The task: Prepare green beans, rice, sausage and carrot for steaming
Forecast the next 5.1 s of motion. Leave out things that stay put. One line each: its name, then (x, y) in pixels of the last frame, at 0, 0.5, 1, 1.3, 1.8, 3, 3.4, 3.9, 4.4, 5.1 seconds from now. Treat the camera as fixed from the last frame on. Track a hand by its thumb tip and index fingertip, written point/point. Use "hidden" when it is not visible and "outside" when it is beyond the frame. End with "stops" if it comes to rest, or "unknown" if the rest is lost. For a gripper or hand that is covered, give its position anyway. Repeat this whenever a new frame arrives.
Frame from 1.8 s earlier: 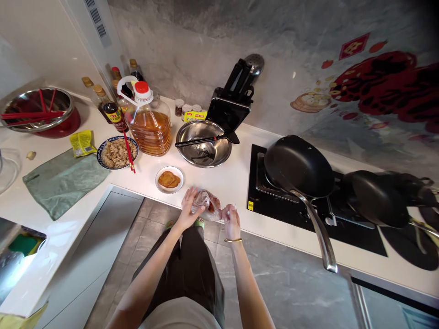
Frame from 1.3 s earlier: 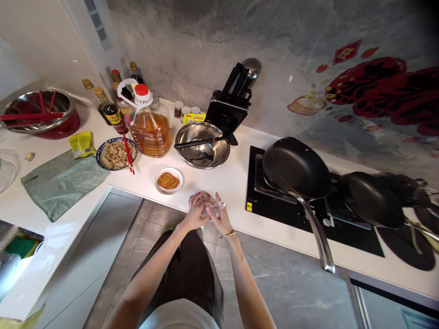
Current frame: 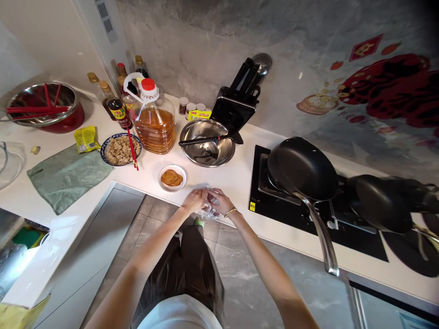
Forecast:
clear plastic bag of sausage: (208, 205) (212, 204) (212, 201) (213, 202) (214, 202) (215, 199) (217, 203) (218, 200) (218, 201) (224, 204)
reddish-brown sausage piece: hidden hidden hidden (214, 192) (216, 191) (173, 184) (176, 181) (175, 181) (174, 183) (172, 187)
left hand: (204, 205)/(208, 190) (206, 196)/(210, 188) (204, 191)/(207, 187) (203, 192)/(208, 187) (203, 195)/(206, 187) (207, 206)/(211, 194) (207, 208)/(210, 196) (208, 210)/(213, 197) (210, 209)/(214, 197) (215, 196)/(221, 198)
right hand: (211, 203)/(206, 191) (213, 199)/(211, 190) (217, 194)/(214, 187) (218, 195)/(218, 191) (220, 192)/(222, 191) (177, 188)/(177, 186) (179, 177)/(181, 177) (177, 179)/(180, 168) (172, 180)/(179, 169) (247, 204)/(245, 202)

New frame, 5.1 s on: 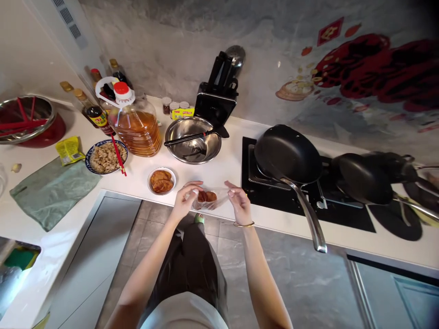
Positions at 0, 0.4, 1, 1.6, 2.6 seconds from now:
clear plastic bag of sausage: (207, 197) (217, 210) outside outside hidden
left hand: (197, 190)/(203, 191) (220, 212)/(222, 190) outside outside unknown
right hand: (229, 194)/(228, 192) (222, 204)/(219, 197) outside outside unknown

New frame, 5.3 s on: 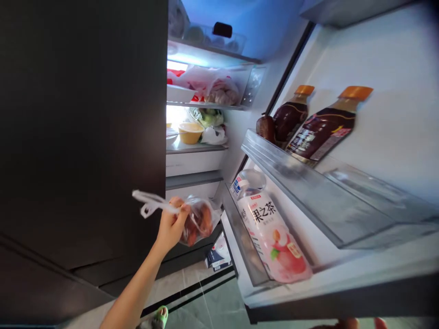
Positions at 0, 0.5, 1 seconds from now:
clear plastic bag of sausage: (198, 219) (197, 129) (202, 123)
left hand: (186, 205)/(183, 218) (201, 115)/(205, 116) (197, 110)/(200, 111)

